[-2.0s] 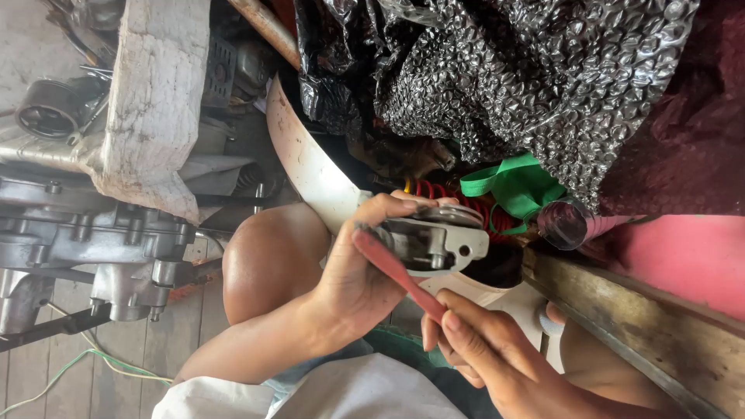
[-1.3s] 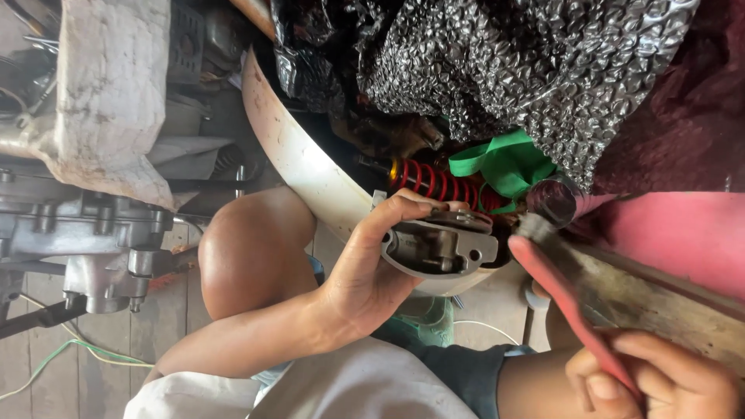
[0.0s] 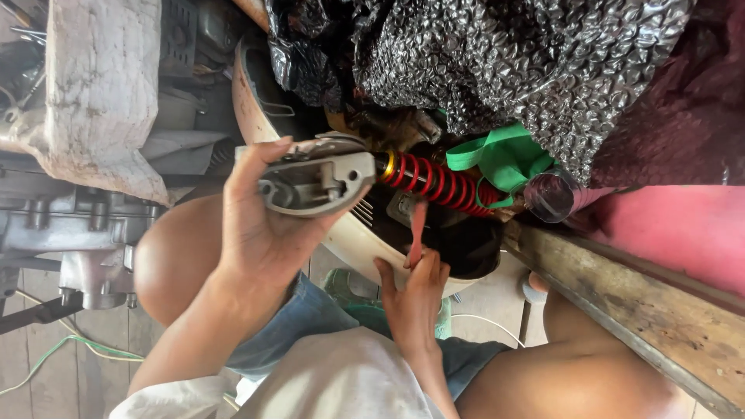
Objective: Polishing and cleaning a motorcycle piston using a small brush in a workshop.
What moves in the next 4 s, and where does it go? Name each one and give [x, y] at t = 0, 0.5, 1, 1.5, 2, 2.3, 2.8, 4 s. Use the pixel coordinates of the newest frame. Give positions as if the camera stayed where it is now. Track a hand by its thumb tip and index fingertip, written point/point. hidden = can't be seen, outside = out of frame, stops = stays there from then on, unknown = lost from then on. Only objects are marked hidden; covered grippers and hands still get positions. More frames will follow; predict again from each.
red toothbrush: [417, 230] [387, 254] [439, 242] [472, 193] [490, 163] [501, 133] [501, 158] [509, 168]
half-round metal housing: [317, 179] [245, 175] [306, 187] [344, 186] [383, 192] [402, 190] [396, 215] [110, 167]
white scooter side cowl: [355, 227] [345, 225] [371, 246] [366, 240] [304, 162] [317, 160] [346, 168] [323, 190]
left hand: [279, 147]/[312, 138] [209, 148]/[221, 146] [272, 157]/[310, 146] [311, 154]/[340, 146] [348, 155]/[367, 147] [370, 153]/[386, 143] [381, 179]/[384, 189] [104, 203]/[55, 161]
right hand: [378, 262]/[406, 254] [350, 294]/[374, 281] [388, 256]/[411, 270] [415, 213]/[434, 226] [442, 212]/[447, 194] [426, 184]/[459, 167] [431, 170]/[461, 193] [465, 180]/[464, 178]

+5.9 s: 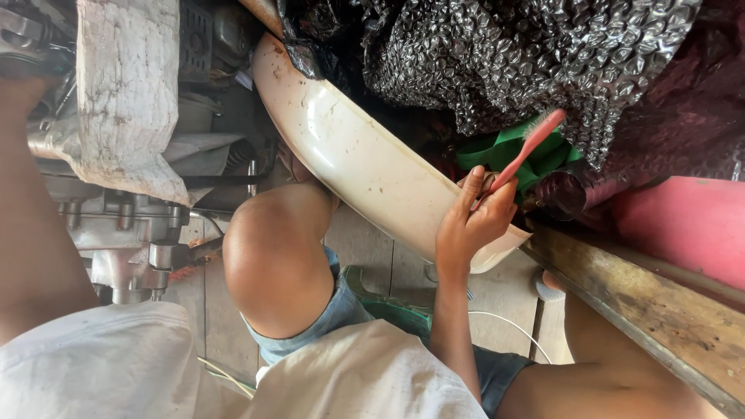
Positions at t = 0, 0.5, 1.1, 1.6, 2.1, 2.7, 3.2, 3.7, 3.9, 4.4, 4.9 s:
red toothbrush: [520, 157] [519, 159] [527, 158] [556, 187] [558, 188] [576, 206] [532, 308] [463, 289] [501, 262] [491, 256] [464, 267]
silver piston: hidden [51, 145] [411, 195] [444, 199] [443, 210] [456, 211] [461, 213] [468, 215] stops
white scooter side cowl: [372, 169] [369, 169] [352, 157] [356, 167] [355, 161] [355, 161] [356, 163] [350, 162] stops
right hand: [477, 163]/[476, 183] [477, 168]/[475, 181] [487, 175]/[477, 183] [534, 218]/[499, 199] [536, 222]/[497, 217] [545, 234]/[517, 235] [554, 360]/[568, 329] [489, 329]/[488, 303] [521, 312]/[518, 293] [492, 314]/[494, 291] [483, 317]/[480, 297]

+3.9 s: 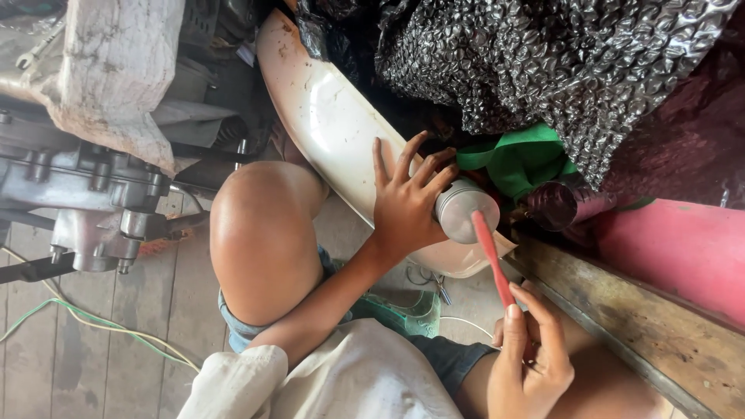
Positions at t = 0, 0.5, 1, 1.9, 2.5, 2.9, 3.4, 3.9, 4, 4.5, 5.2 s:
red toothbrush: [494, 262] [484, 255] [457, 264] [468, 257] [481, 262] [473, 265] [487, 262] [469, 260] [469, 258] [503, 259] [483, 259]
left hand: [467, 211]/[456, 169] [463, 208]/[455, 168] [446, 200]/[453, 170] [458, 208]/[452, 170] [463, 209]/[454, 169] [465, 215]/[456, 168] stops
right hand: [507, 312]/[507, 294] [479, 311]/[483, 289] [469, 314]/[468, 295] [472, 313]/[477, 294] [483, 323]/[483, 303] [477, 328]/[477, 307] [480, 326]/[482, 298] [478, 315]/[478, 293] [478, 313]/[479, 294] [494, 314]/[496, 290] [488, 315]/[488, 293]

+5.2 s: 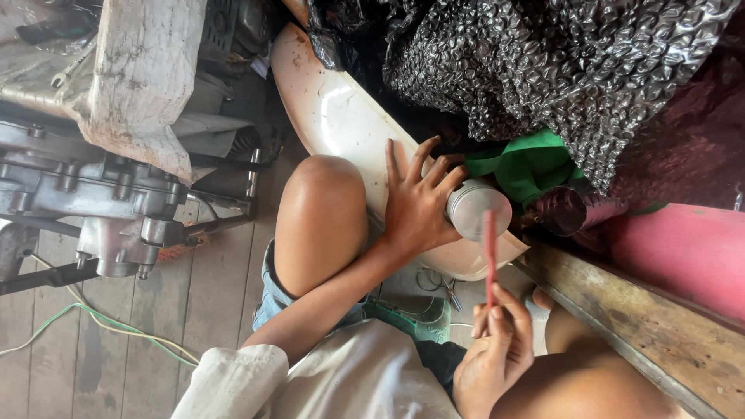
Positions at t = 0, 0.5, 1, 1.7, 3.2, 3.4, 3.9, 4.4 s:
red toothbrush: [490, 258] [483, 259] [478, 264] [485, 265] [480, 268] [483, 268] [478, 268] [490, 269]
left hand: [468, 218]/[463, 172] [470, 220]/[463, 173] [473, 224]/[465, 177] [475, 231]/[464, 184] [470, 230]/[462, 182] [471, 232]/[463, 183] [469, 230]/[463, 183] [473, 234]/[463, 182]
right hand: [496, 313]/[496, 291] [490, 316]/[488, 294] [479, 320]/[482, 294] [484, 322]/[492, 287] [487, 325]/[491, 294] [487, 324]/[491, 295] [486, 325]/[489, 296] [492, 328]/[497, 299]

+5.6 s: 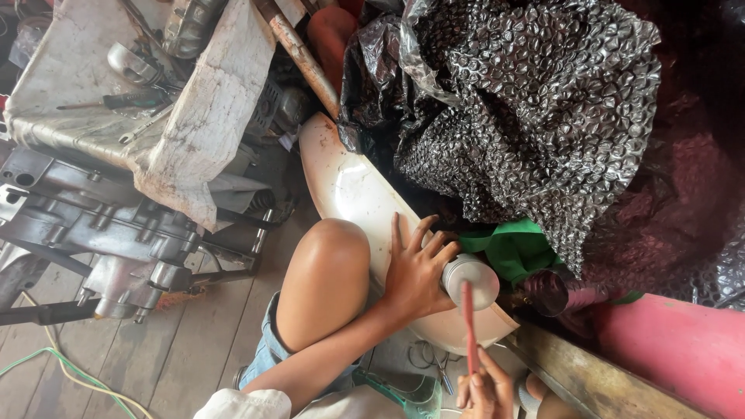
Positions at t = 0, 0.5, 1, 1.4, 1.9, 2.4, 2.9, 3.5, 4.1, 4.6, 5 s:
red toothbrush: [470, 327] [475, 327] [454, 325] [468, 325] [480, 326] [478, 326] [486, 327] [475, 325] stops

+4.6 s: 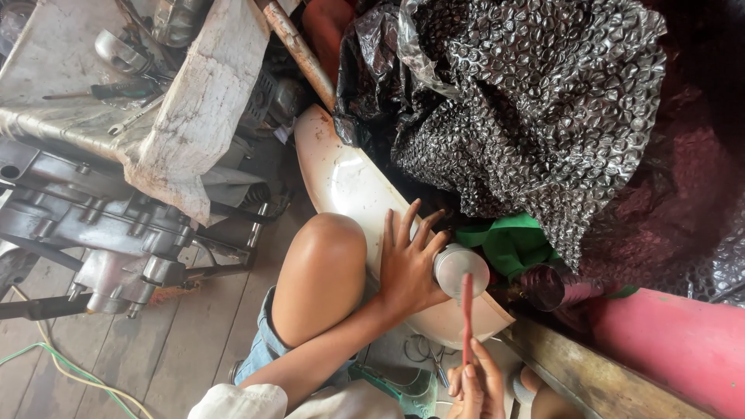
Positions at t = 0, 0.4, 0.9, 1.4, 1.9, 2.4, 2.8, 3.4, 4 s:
red toothbrush: [467, 319] [466, 319] [456, 318] [451, 317] [469, 318] [460, 317] [455, 316] [477, 318] [458, 316]

